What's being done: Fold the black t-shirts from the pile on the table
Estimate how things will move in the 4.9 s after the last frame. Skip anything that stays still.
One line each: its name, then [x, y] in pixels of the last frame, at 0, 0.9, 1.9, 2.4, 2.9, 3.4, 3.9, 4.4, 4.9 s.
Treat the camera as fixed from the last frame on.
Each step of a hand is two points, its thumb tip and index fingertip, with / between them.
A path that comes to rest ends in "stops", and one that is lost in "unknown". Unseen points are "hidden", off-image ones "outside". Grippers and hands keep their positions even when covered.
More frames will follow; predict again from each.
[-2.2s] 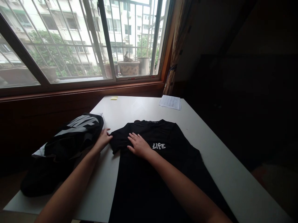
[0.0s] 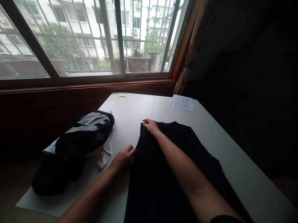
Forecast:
black t-shirt with white LIFE print: [171, 177] [172, 176] [171, 180] [170, 181] [170, 181] [170, 180] [168, 180] [167, 180] [165, 180]
left hand: [132, 155]/[135, 155] [135, 157]/[137, 156] [132, 159]/[134, 157] [132, 156]/[132, 154] [130, 155]/[130, 157] [129, 157]/[130, 158] [134, 157]/[141, 153] [137, 157]/[140, 154] [150, 137]/[150, 133]
right hand: [144, 124]/[142, 122] [143, 126]/[140, 122] [135, 136]/[135, 128] [137, 154]/[136, 139] [136, 153]/[137, 140] [136, 137]/[137, 129] [140, 134]/[138, 128] [171, 132]/[169, 127] [178, 136]/[177, 130]

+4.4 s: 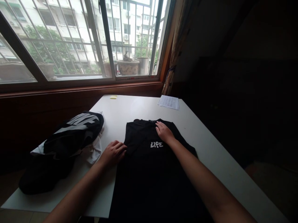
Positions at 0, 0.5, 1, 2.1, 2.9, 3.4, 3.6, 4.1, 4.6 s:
black t-shirt with white LIFE print: [155, 172] [154, 173] [153, 171] [144, 164] [144, 163] [143, 163] [143, 163] [143, 164] [143, 165]
left hand: [125, 151]/[128, 149] [137, 132]/[137, 129] [139, 128]/[137, 122] [133, 123]/[133, 116] unknown
right hand: [156, 128]/[155, 124] [163, 131]/[163, 126] [152, 128]/[153, 123] [143, 124]/[145, 119] [142, 123]/[145, 118] [143, 121]/[145, 117] [151, 121]/[150, 117] [187, 152]/[186, 143] [185, 166]/[186, 161]

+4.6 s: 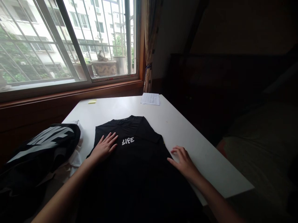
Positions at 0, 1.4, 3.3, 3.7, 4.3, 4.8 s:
black t-shirt with white LIFE print: [132, 168] [148, 158] [148, 161] [148, 158] [149, 158] [147, 169]
left hand: [117, 145]/[119, 136] [114, 188]/[118, 170] unknown
right hand: [170, 158]/[171, 153] [160, 123]/[161, 123] [169, 126]/[168, 120] [169, 126]/[168, 121] [185, 148]/[183, 140] [186, 146]/[182, 140]

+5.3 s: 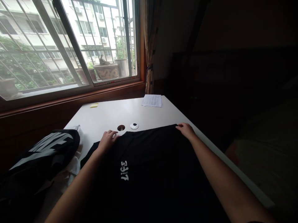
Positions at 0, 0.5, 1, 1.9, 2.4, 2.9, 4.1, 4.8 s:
left hand: [118, 136]/[118, 134] [129, 132]/[129, 132] [132, 131]/[133, 130] [139, 129]/[140, 131] [151, 129]/[151, 130] [149, 127]/[149, 128] [154, 125]/[155, 126] [154, 124]/[154, 124]
right hand: [176, 126]/[177, 126] [174, 124]/[175, 125] [175, 125]/[177, 122] [175, 125]/[175, 124] [175, 123]/[176, 124] [174, 123]/[175, 124] [173, 123]/[172, 123] [174, 119]/[175, 119]

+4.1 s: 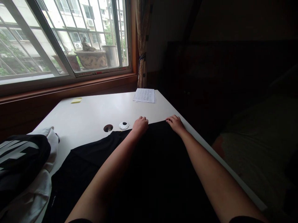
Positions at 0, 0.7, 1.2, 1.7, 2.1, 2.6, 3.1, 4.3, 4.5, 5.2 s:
black t-shirt with white LIFE print: [136, 182] [136, 180] [136, 180] [136, 181] [136, 179] [136, 178] [138, 175] [139, 174] stops
left hand: [146, 124]/[147, 125] [146, 123]/[147, 123] [145, 122]/[143, 121] [146, 122]/[148, 122] [152, 130]/[149, 122] [147, 127]/[144, 120] [123, 124]/[123, 118] [116, 131]/[117, 133] [116, 129]/[116, 132] [114, 128]/[114, 129]
right hand: [167, 121]/[166, 121] [168, 117]/[169, 116] [166, 117]/[165, 117] [157, 124]/[156, 121] [156, 126]/[157, 120] [160, 125]/[162, 118] stops

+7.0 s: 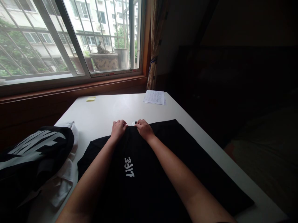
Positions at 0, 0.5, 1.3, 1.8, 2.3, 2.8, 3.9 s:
left hand: [127, 125]/[126, 125] [125, 123]/[126, 124] [123, 126]/[122, 129] [129, 131]/[131, 128] [131, 134]/[131, 127] [138, 136]/[138, 128] [143, 136]/[144, 129]
right hand: [137, 126]/[135, 127] [136, 129]/[131, 128] [135, 129]/[131, 127] [135, 129]/[131, 126] [147, 130]/[143, 125] [156, 132]/[152, 127] [178, 139]/[176, 131]

